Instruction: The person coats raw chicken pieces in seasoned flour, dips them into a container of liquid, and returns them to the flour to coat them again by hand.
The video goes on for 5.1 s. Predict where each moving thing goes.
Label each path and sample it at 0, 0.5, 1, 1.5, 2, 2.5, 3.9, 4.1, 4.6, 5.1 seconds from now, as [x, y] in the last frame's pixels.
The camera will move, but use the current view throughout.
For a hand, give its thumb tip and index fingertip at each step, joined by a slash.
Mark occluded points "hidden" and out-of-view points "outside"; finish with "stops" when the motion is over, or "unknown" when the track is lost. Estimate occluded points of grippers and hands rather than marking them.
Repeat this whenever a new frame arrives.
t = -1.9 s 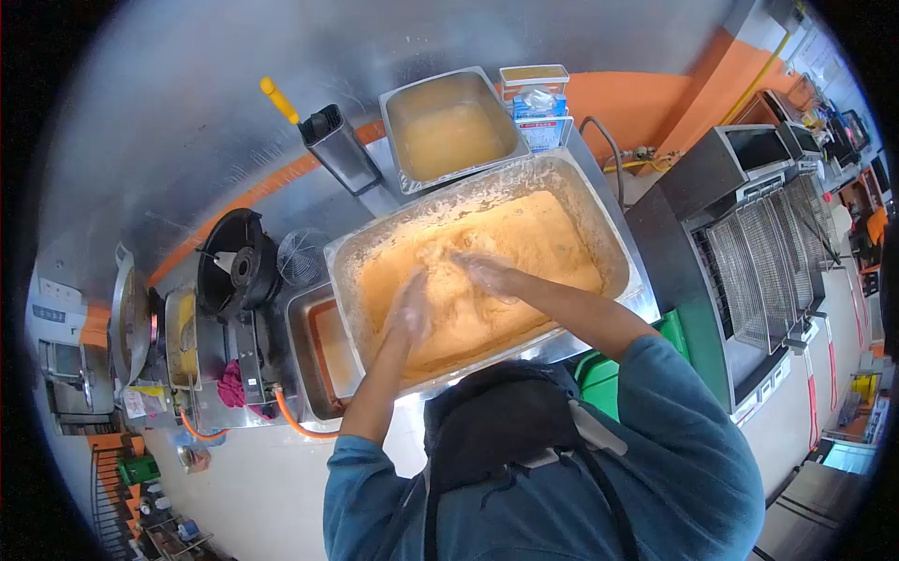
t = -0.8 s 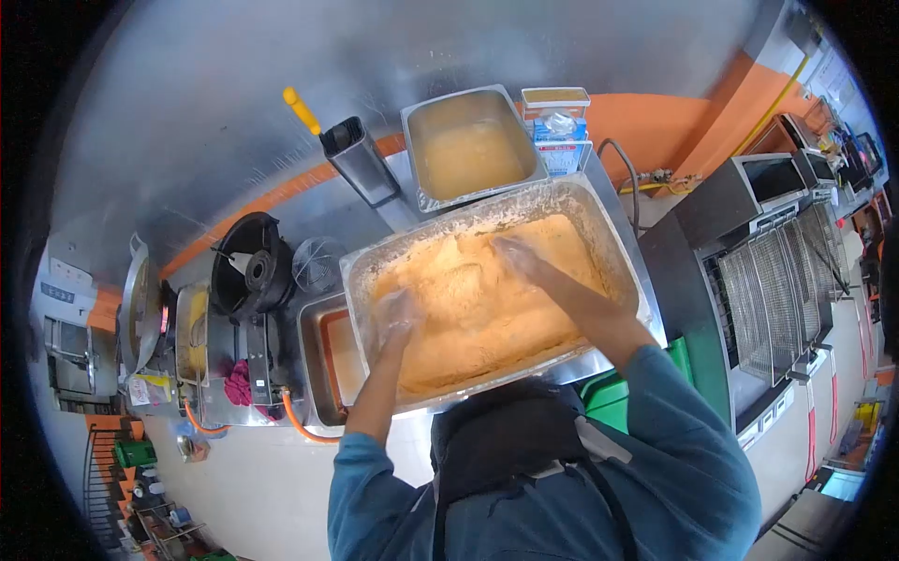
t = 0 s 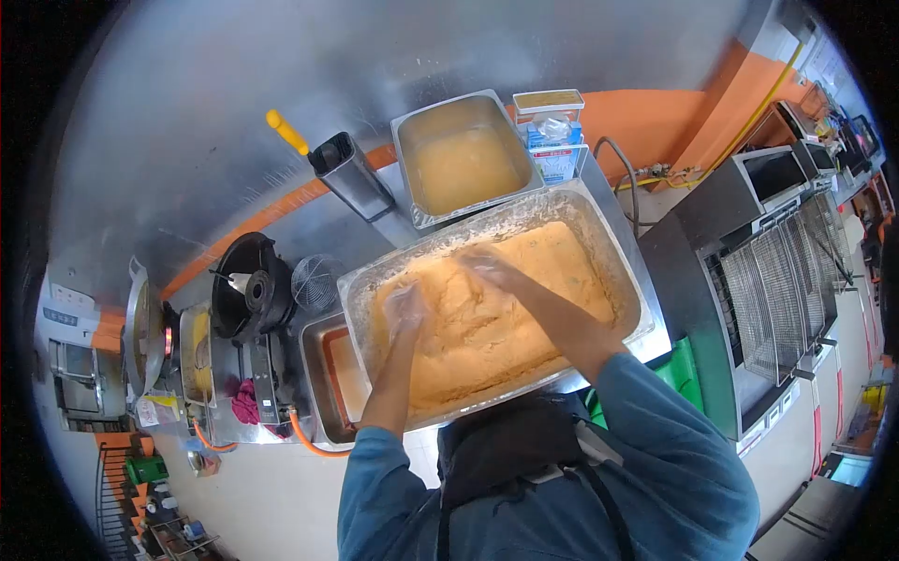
flour-coated chicken pieces: [451, 295] [460, 308] [458, 327] [466, 336] [457, 306] [478, 347] [454, 303] [454, 306] [468, 316] [460, 325]
left hand: [416, 283]/[415, 285] [436, 308]/[434, 319] [435, 322]/[440, 327] [444, 326]/[452, 322] [436, 300]/[443, 297] [455, 338]/[462, 332] [417, 287]/[412, 300] [417, 287]/[427, 301] [412, 303]/[416, 301] [434, 318]/[437, 312]
right hand: [471, 272]/[458, 258] [483, 281]/[475, 277] [462, 305]/[460, 301] [479, 301]/[468, 295] [465, 286]/[459, 279] [497, 329]/[481, 313] [474, 256]/[460, 251] [473, 273]/[458, 265] [493, 285]/[482, 275] [486, 312]/[470, 305]

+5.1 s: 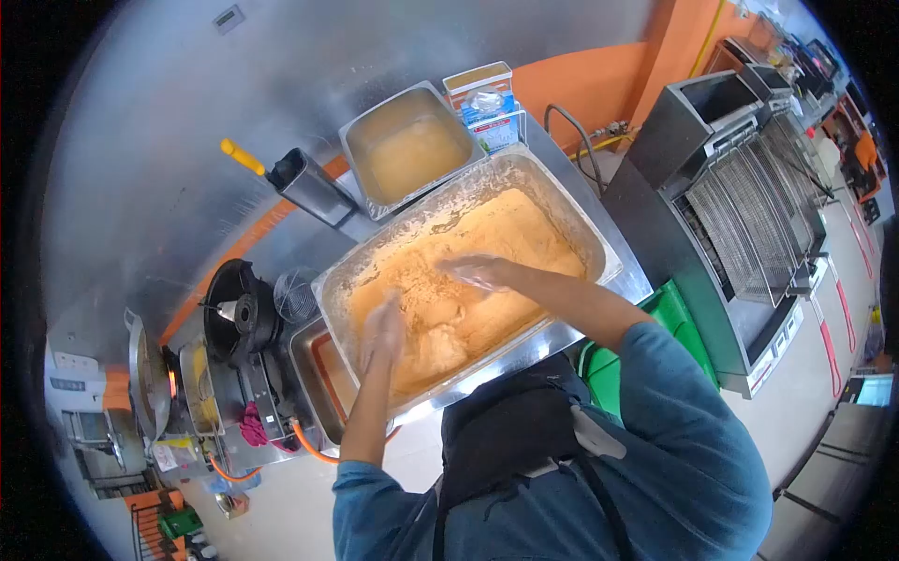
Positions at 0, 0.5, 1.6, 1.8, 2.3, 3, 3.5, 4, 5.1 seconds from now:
flour-coated chicken pieces: [430, 303] [432, 296] [430, 295] [427, 297] [418, 301] [434, 322] [404, 288] stops
left hand: [403, 299]/[407, 295] [400, 318]/[399, 318] [398, 283]/[408, 293] [389, 298]/[399, 302] [387, 305]/[394, 300] [415, 310]/[424, 309] [396, 338]/[395, 340] [442, 352]/[447, 348] [364, 275]/[368, 285]
right hand: [449, 283]/[436, 281] [453, 272]/[444, 274] [438, 260]/[424, 259] [450, 244]/[444, 245] [435, 272]/[429, 274] [431, 307]/[416, 302] [516, 283]/[523, 280] [472, 342]/[477, 340] [403, 259]/[394, 263]

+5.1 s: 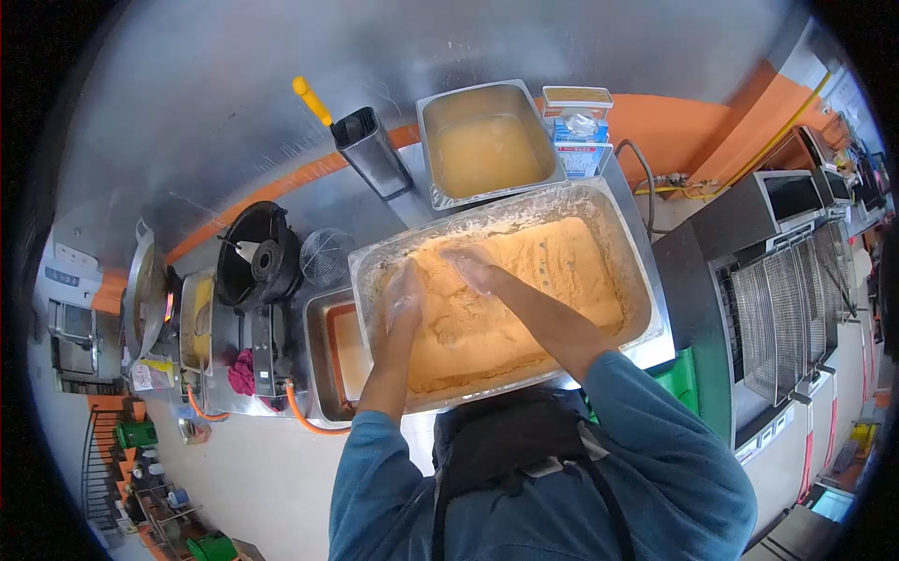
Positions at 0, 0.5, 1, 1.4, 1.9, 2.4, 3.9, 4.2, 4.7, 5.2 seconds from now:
flour-coated chicken pieces: [442, 283] [450, 281] [453, 295] [463, 304] [470, 306] [469, 287] [473, 303] stops
left hand: [412, 265]/[410, 274] [418, 271]/[416, 281] [421, 301]/[430, 306] [427, 307]/[429, 314] [441, 333]/[449, 329] [434, 280]/[436, 285] [419, 294]/[431, 300] [430, 295]/[438, 295] [444, 304]/[448, 301] [436, 319]/[442, 327]
right hand: [452, 256]/[440, 256] [459, 257]/[456, 260] [484, 288]/[476, 281] [489, 279]/[476, 274] [499, 300]/[484, 295] [497, 253]/[487, 246] [497, 268]/[487, 267] [485, 265]/[471, 264] [493, 290]/[481, 279] [497, 296]/[493, 291]

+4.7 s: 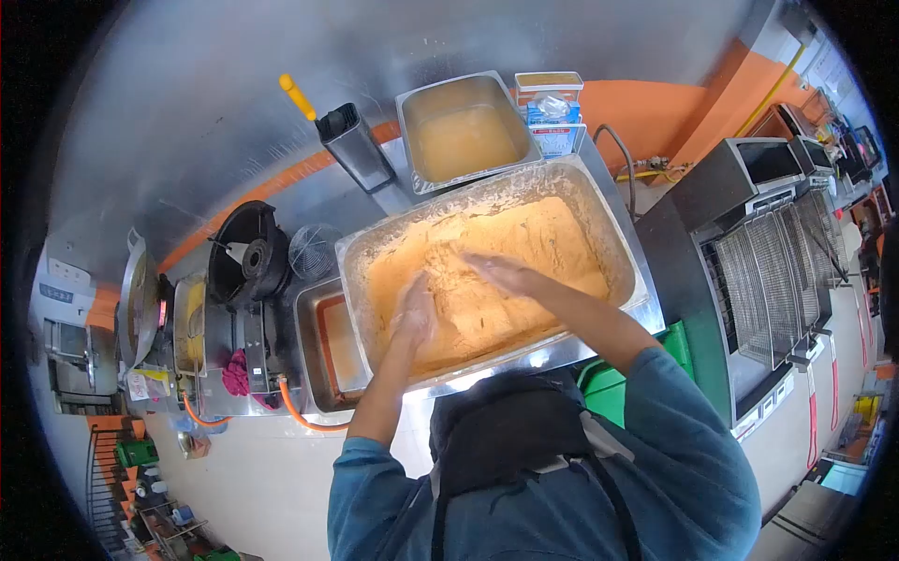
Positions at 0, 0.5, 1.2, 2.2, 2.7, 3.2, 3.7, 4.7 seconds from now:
flour-coated chicken pieces: [454, 283] [456, 283] [451, 256] [451, 265] [446, 265] [447, 263] [443, 276] [459, 294]
left hand: [428, 281]/[433, 280] [422, 298]/[428, 307] [457, 361]/[451, 360] [427, 246]/[432, 251] [426, 257]/[427, 265] [420, 258]/[424, 254] [414, 271]/[427, 268] [430, 306]/[434, 308]
right hand: [476, 265]/[464, 257] [480, 270]/[476, 269] [505, 335]/[503, 339] [461, 243]/[451, 235] [461, 247]/[446, 244] [464, 239]/[450, 238] [464, 247]/[454, 248] [483, 277]/[484, 274]

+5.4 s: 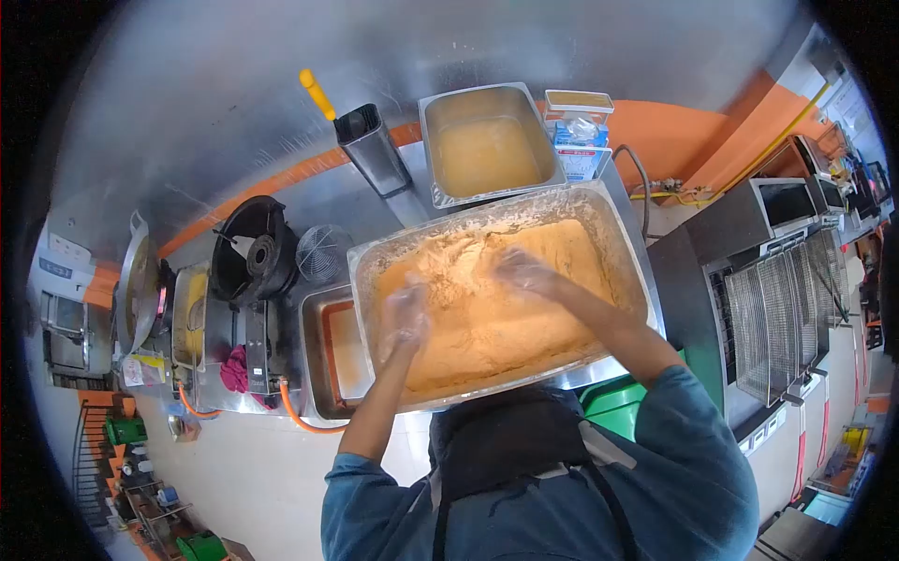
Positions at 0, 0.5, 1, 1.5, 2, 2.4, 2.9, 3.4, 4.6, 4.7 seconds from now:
flour-coated chicken pieces: [458, 271] [462, 281] [464, 289] [478, 321] [481, 324] [492, 335] [476, 320] [454, 289] [470, 330] [467, 311]
left hand: [426, 291]/[425, 289] [424, 264]/[423, 275] [425, 274]/[419, 276] [433, 318]/[426, 317] [455, 312]/[454, 323] [470, 328]/[478, 325] [451, 306]/[462, 313] [422, 287]/[430, 289] [442, 313]/[443, 315] [445, 300]/[452, 306]
right hand: [503, 278]/[494, 265] [483, 244]/[476, 241] [488, 250]/[475, 241] [519, 283]/[517, 285] [487, 310]/[481, 305] [509, 312]/[501, 312] [492, 291]/[480, 287] [476, 256]/[461, 253] [493, 287]/[484, 287] [471, 288]/[465, 282]

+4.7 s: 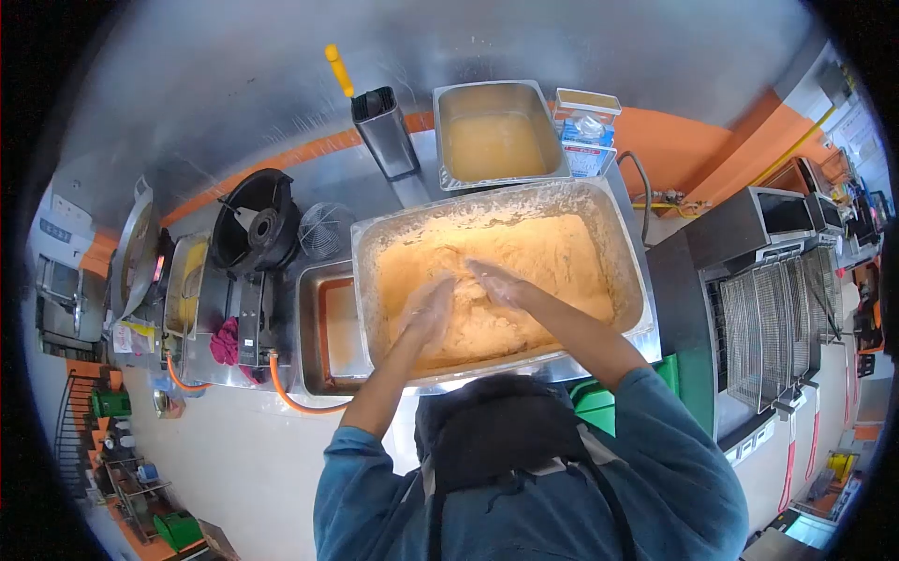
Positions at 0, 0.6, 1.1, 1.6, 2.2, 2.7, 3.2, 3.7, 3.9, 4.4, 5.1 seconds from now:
flour-coated chicken pieces: [465, 292] [464, 285] [465, 288] [462, 288] [459, 286] [465, 275] [465, 275] [465, 275] [466, 271] [450, 266] [455, 248]
left hand: [444, 280]/[450, 288] [431, 281]/[433, 278] [446, 277]/[449, 280] [434, 292]/[438, 297] [430, 296]/[432, 300] [433, 310]/[437, 316] [437, 360]/[432, 357] [437, 302]/[435, 309] [427, 281]/[422, 281] [416, 264]/[420, 268] [423, 243]/[422, 256]
right hand: [472, 268]/[465, 263] [475, 256]/[466, 251] [477, 258]/[471, 255] [488, 268]/[478, 260] [501, 315]/[485, 289] [487, 318]/[483, 322] [562, 316]/[566, 316] [516, 295]/[515, 293] [482, 266]/[476, 261] [469, 249]/[461, 243] [477, 232]/[466, 231]

